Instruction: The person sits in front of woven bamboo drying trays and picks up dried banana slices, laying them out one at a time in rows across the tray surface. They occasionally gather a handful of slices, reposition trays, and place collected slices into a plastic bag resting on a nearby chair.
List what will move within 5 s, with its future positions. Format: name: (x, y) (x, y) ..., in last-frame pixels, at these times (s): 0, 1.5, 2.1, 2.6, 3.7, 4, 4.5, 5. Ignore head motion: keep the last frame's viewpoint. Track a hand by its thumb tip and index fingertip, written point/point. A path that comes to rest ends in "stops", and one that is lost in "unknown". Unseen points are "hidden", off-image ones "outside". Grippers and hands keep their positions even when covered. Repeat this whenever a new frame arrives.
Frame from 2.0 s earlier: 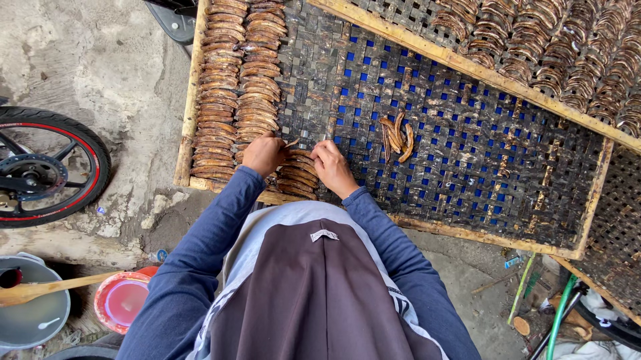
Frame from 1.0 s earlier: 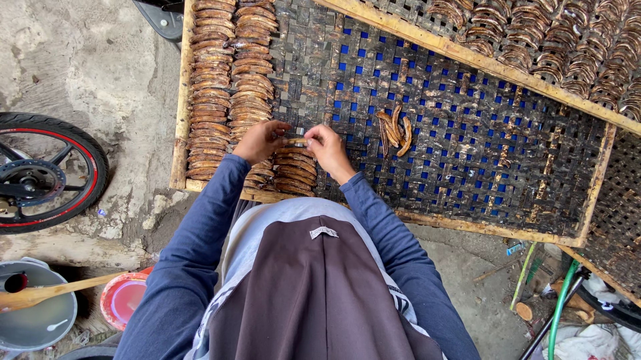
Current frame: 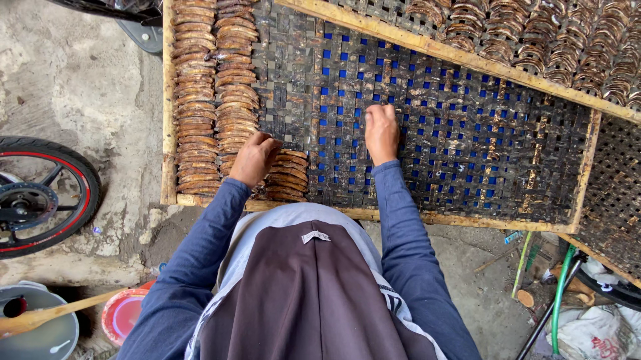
dried banana slice: (362, 135) (362, 135) (356, 124) (291, 137) (274, 121) hidden hidden hidden
dried banana slice: hidden (355, 134) (355, 134) (355, 134) (329, 107) (298, 118) (253, 128) (226, 113)
left hand: (277, 150)/(278, 142) (261, 144)/(255, 142) (259, 146)/(255, 144) (273, 139)/(278, 136) (268, 121)/(265, 116) (293, 134)/(294, 120) (248, 125)/(246, 119) (216, 105)/(213, 99)
right hand: (368, 113)/(369, 110) (291, 147)/(289, 143) (352, 128)/(361, 122) (305, 135)/(307, 130) (329, 112)/(334, 107) (300, 120)/(302, 111) (265, 127)/(265, 124) (242, 106)/(245, 97)

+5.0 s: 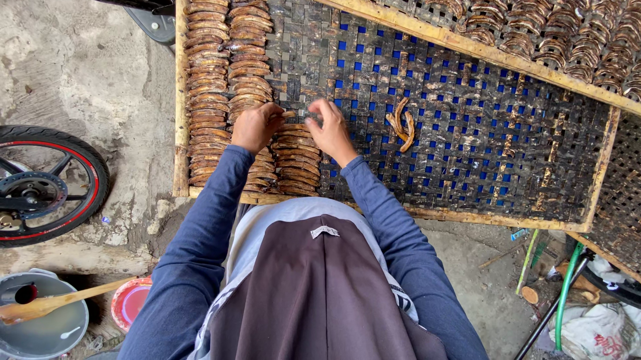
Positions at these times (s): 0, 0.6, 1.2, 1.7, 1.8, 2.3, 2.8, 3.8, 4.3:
dried banana slice: (292, 127) (297, 108) (308, 111) (308, 111) (308, 111) hidden hidden hidden hidden
dried banana slice: (398, 113) (398, 113) (398, 113) (428, 109) (411, 109) (325, 111) (303, 110) (310, 118) hidden
dried banana slice: (411, 132) (411, 132) (411, 132) (411, 132) (411, 132) (411, 132) (411, 132) (360, 116) (301, 96)
left hand: (284, 120)/(280, 113) (286, 96)/(287, 94) (292, 98)/(292, 94) (342, 112)/(341, 109) (353, 121)/(355, 116) (320, 117)/(323, 112) (289, 111)/(287, 110) (345, 126)/(353, 126) (289, 97)/(296, 93)
right hand: (308, 119)/(311, 111) (305, 103)/(303, 100) (379, 89)/(383, 82) (416, 114)/(426, 104) (400, 115)/(406, 109) (330, 113)/(328, 107) (316, 112)/(316, 110) (361, 124)/(363, 105) (309, 94)/(308, 90)

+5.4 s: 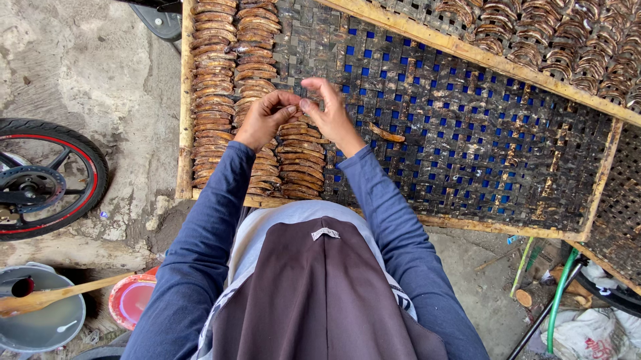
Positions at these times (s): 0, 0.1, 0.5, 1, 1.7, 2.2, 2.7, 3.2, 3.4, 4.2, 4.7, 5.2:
dried banana slice: (298, 108) (303, 105) (296, 91) (296, 89) (309, 102) (334, 136) (327, 163) (338, 168) (338, 168) hidden hidden hidden
dried banana slice: (387, 134) (387, 134) (387, 134) (387, 134) (387, 134) (387, 134) (387, 134) (387, 134) (418, 180) (303, 124) (334, 110) (365, 105)
left hand: (293, 109)/(298, 102) (294, 107)/(298, 104) (291, 97)/(288, 95) (276, 88)/(282, 75) (303, 103)/(301, 98) (323, 152)/(321, 144) (312, 174)/(322, 160) (315, 177)/(326, 162) (318, 173)/(322, 161) (286, 112)/(283, 104) (292, 99)/(294, 93) (320, 146)/(317, 132)
right hand: (306, 101)/(305, 87) (304, 110)/(300, 98) (314, 101)/(314, 97) (333, 95)/(329, 93) (312, 104)/(307, 97) (335, 129)/(342, 115) (335, 163)/(332, 156) (365, 163)/(364, 159) (399, 171)/(397, 165) (313, 114)/(312, 111) (345, 107)/(345, 103) (464, 145)/(474, 138)

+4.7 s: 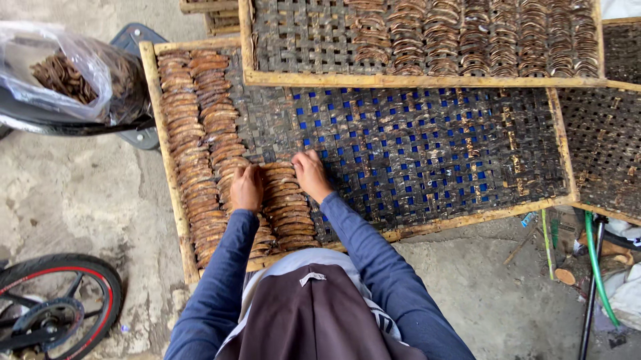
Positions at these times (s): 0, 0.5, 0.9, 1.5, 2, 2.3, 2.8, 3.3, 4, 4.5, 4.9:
dried banana slice: (277, 165) (294, 157) stops
thin dark banana scrap: (253, 48) (253, 48) (253, 48) (253, 48) (275, 42) (274, 38) (302, 161) (63, 81) hidden hidden hidden
left hand: (258, 166)/(258, 162) (282, 190)/(277, 182) (314, 213)/(310, 200) (287, 261)/(284, 258) (299, 245)/(293, 239) (306, 225)/(301, 218) (292, 162)/(293, 155) (68, 74)/(77, 73) (157, 162)/(142, 154) (328, 117)/(327, 87) (335, 97)/(331, 64)
right hand: (294, 160)/(293, 157) (384, 158)/(388, 151) (363, 68)/(363, 53) outside (283, 35)/(271, 32) (278, 30)/(264, 29) (304, 162)/(296, 152) (356, 170)/(353, 162) (381, 180)/(378, 172) (392, 51)/(400, 28) (362, 60)/(363, 40)

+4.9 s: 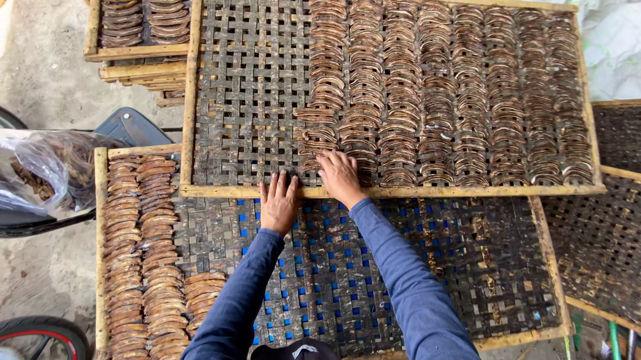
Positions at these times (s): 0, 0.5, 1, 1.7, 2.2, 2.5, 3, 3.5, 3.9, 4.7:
dried banana slice: (314, 166) (314, 166) (317, 146) (242, 238) (217, 256) (221, 259) (208, 262) stops
dried banana slice: hidden hidden hidden hidden hidden hidden (335, 141) (337, 152) (349, 146) (222, 236)
left hand: (296, 198)/(294, 175) (293, 202)/(289, 181) (303, 203)/(291, 180) (236, 239)/(234, 237) (218, 254)/(219, 249) (217, 258)/(220, 251) (227, 277)/(226, 270) (242, 270)/(240, 261) (255, 266)/(256, 258) (225, 237)/(224, 233)
right hand: (319, 171)/(320, 157) (314, 172)/(318, 156) (319, 156)/(316, 145) (263, 233)/(263, 230) (247, 244)/(248, 242) (257, 246)/(257, 246) (328, 153)/(329, 130) (330, 158)/(337, 153) (345, 145)/(346, 139) (247, 231)/(245, 227)

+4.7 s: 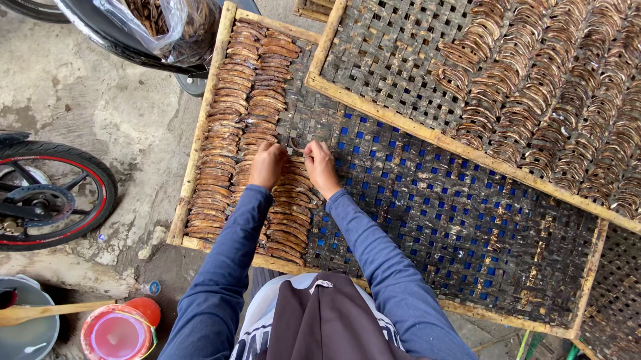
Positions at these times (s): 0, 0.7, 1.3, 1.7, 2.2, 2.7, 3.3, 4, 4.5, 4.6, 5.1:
small bunch of dried banana slices: (451, 80) (451, 80) (451, 80) (451, 80) (445, 70) (462, 85) (298, 129) (304, 138) (303, 137) (300, 137) (301, 142)
left hand: (285, 152)/(285, 148) (284, 151)/(286, 142) (268, 157)/(268, 150) (260, 187)/(259, 180) (271, 189)/(270, 182) (273, 188)/(273, 181) (282, 127)/(280, 118) (290, 139)/(289, 135) (290, 134)/(288, 127) (287, 132)/(285, 128) (293, 142)/(294, 133)
right hand: (307, 154)/(308, 150) (299, 147)/(300, 143) (369, 130)/(370, 131) (406, 84)/(428, 70) (403, 80)/(426, 75) (448, 83)/(455, 78) (305, 134)/(308, 125) (320, 137)/(317, 130) (319, 135)/(319, 133) (314, 138)/(315, 137) (311, 148)/(308, 144)

